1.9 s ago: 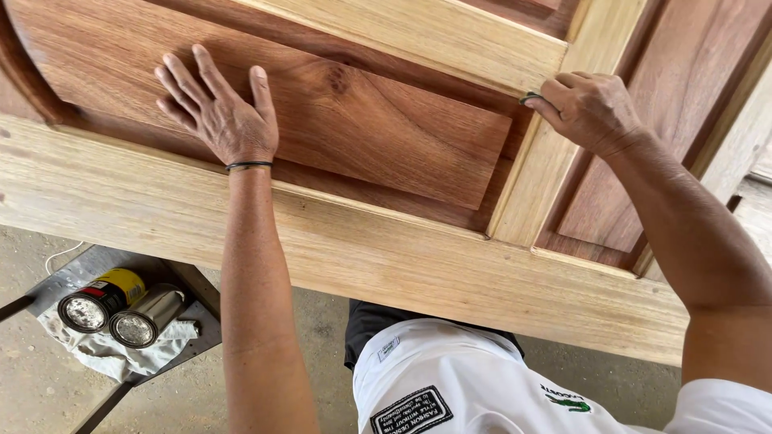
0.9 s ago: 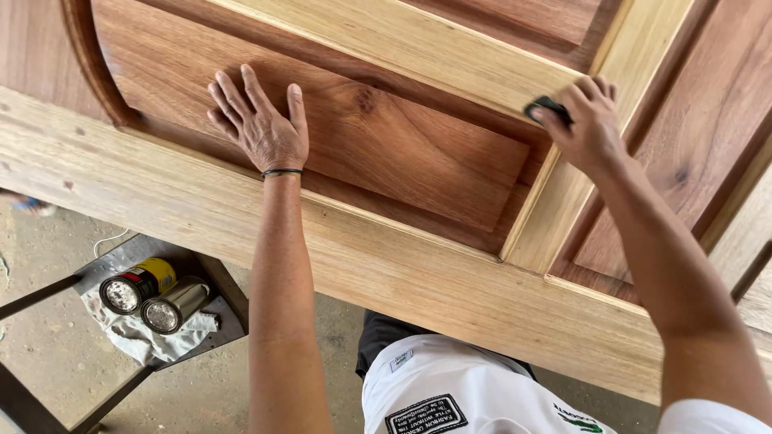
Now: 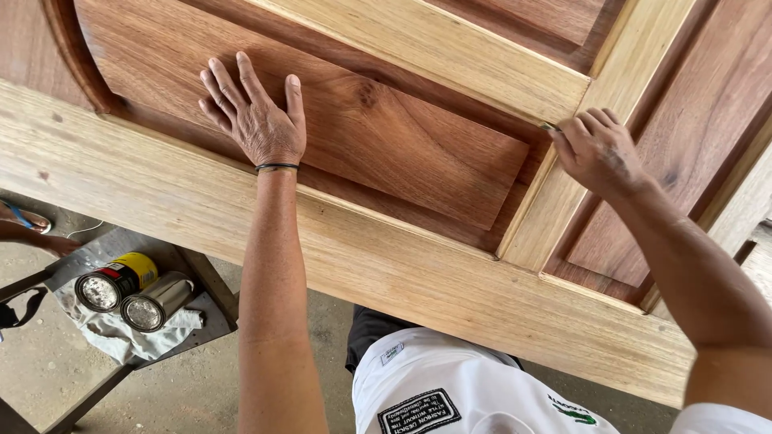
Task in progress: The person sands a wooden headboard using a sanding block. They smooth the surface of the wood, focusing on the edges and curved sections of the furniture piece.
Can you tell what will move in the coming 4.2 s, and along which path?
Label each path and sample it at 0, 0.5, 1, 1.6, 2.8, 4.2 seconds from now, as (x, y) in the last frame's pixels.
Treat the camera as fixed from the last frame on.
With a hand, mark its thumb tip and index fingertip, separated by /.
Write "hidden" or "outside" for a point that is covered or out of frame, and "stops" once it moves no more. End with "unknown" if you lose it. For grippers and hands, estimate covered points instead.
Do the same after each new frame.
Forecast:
folded dark sandpaper: (550, 128) (546, 125) (514, 108) (468, 115) outside (360, 61)
left hand: (292, 75)/(240, 55) (292, 75)/(239, 55) (291, 75)/(238, 54) (291, 76)/(238, 53) (124, 85)/(96, 53) (246, 62)/(225, 45)
right hand: (550, 130)/(558, 132) (551, 127)/(557, 124) (513, 114)/(519, 111) (496, 126)/(477, 115) outside (376, 73)/(372, 74)

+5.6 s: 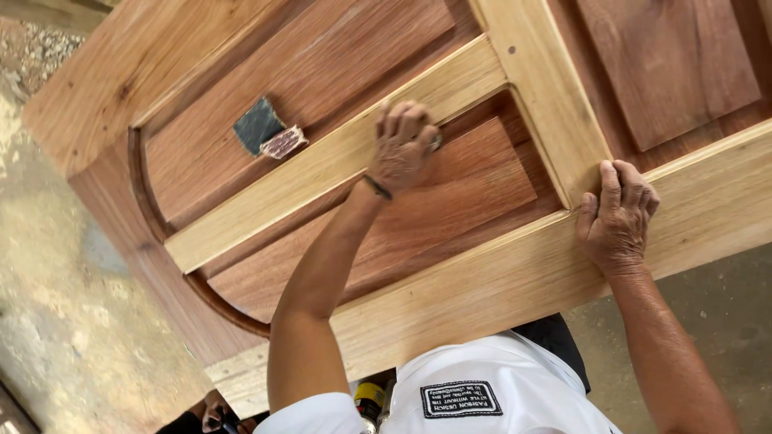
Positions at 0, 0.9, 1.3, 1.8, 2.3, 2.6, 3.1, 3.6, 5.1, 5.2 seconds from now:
folded dark sandpaper: (434, 141) (412, 158) (417, 154) (444, 134) (459, 124) (503, 101) (490, 113) (450, 133) (448, 137) (385, 169)
left hand: (432, 137)/(433, 127) (413, 158)/(419, 145) (423, 155)/(419, 144) (460, 126)/(447, 122) (467, 114)/(460, 112) (494, 99)/(491, 93) (493, 108)/(485, 95) (462, 127)/(455, 117) (449, 130)/(443, 121) (394, 158)/(385, 154)

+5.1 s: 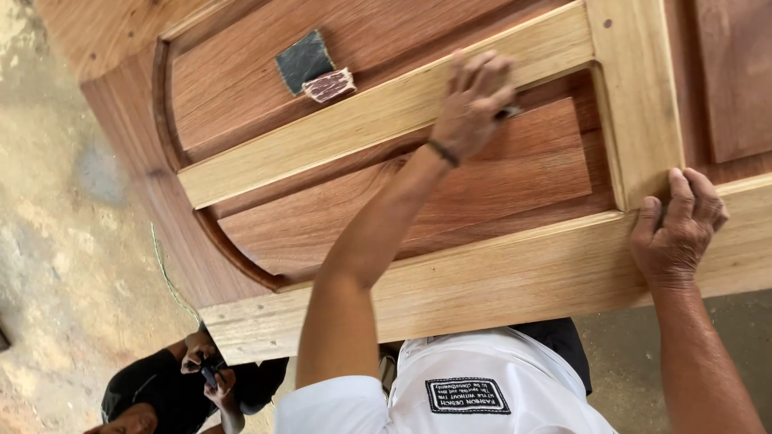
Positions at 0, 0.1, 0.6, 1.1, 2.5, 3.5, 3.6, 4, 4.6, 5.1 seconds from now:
folded dark sandpaper: (507, 112) (432, 134) (497, 116) (523, 102) (361, 191) (315, 181) (337, 174) (248, 208) (264, 197) (322, 180)
left hand: (509, 105)/(506, 93) (444, 124)/(437, 118) (491, 103)/(496, 94) (521, 86)/(529, 77) (341, 189)/(347, 176) (275, 283)/(271, 279) (275, 283)/(270, 279) (268, 286)/(259, 285) (277, 285)/(269, 285) (263, 292)/(262, 294)
right hand: (653, 198)/(674, 171) (650, 199)/(670, 172) (650, 200)/(671, 174) (656, 199)/(678, 172) (357, 193)/(349, 174) (328, 179)/(307, 176) (344, 173)/(325, 170) (251, 205)/(242, 202) (273, 193)/(256, 194) (329, 176)/(307, 176)

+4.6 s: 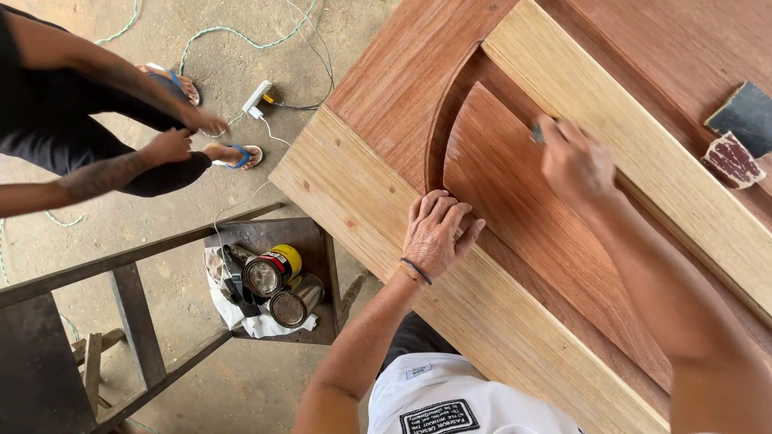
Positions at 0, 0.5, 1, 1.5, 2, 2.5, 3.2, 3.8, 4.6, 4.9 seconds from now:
folded dark sandpaper: (539, 130) (615, 201) (479, 80) (639, 223) (694, 269) (705, 275) (736, 410) (758, 392) (765, 391) outside
left hand: (482, 222)/(469, 209) (475, 217)/(464, 212) (479, 214)/(468, 204) (491, 217)/(481, 209) (493, 213)/(486, 215) (672, 252)/(656, 210) (708, 295)/(719, 276) (719, 301)/(728, 282) (714, 298)/(726, 281) (710, 300)/(726, 283)
right hand: (550, 139)/(540, 119) (630, 210)/(606, 178) (500, 90)/(481, 81) (650, 235)/(635, 211) (702, 291)/(689, 274) (683, 278)/(680, 279) (716, 423)/(738, 409) (738, 402)/(769, 392) (746, 406)/(771, 392) (758, 388)/outside

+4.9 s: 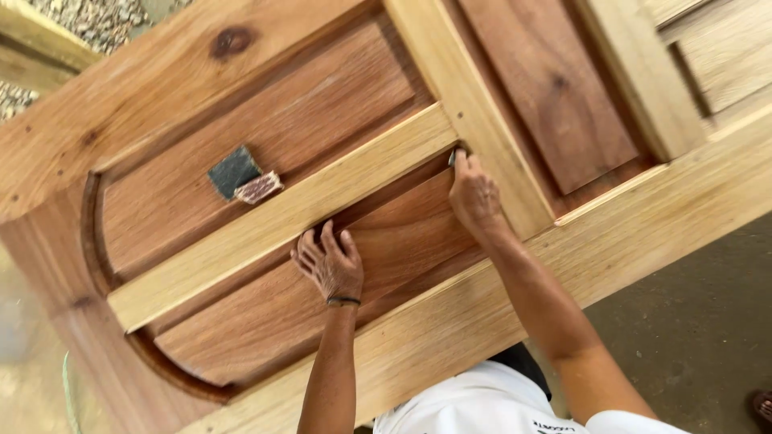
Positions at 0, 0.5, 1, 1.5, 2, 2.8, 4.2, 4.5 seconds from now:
folded dark sandpaper: (455, 157) (463, 183) (456, 167) (466, 182) (452, 155) (477, 198) (488, 216) (486, 215)
right hand: (464, 183)/(461, 160) (472, 202)/(468, 179) (467, 189)/(463, 167) (477, 200)/(468, 183) (467, 170)/(460, 176) (485, 213)/(480, 199) (501, 224)/(497, 222) (495, 229)/(491, 226)

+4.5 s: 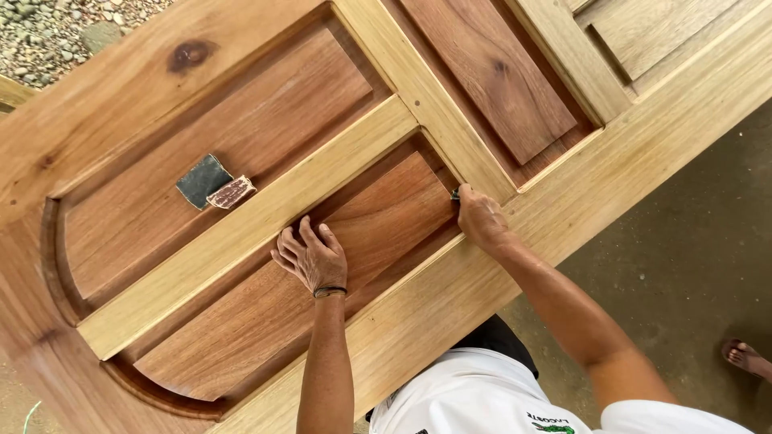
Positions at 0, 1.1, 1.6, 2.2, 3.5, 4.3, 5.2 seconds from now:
folded dark sandpaper: (456, 195) (425, 157) (499, 199) (496, 219) (458, 213) (468, 213) (449, 221)
left hand: (322, 227)/(306, 220) (321, 227)/(307, 221) (388, 217)/(373, 198) (473, 234)/(467, 221) (463, 216)/(458, 211) (472, 223)/(464, 215) (443, 229)/(445, 224)
right hand: (466, 207)/(462, 205) (442, 164)/(439, 170) (492, 199)/(489, 192) (481, 213)/(479, 209) (522, 233)/(548, 207) stops

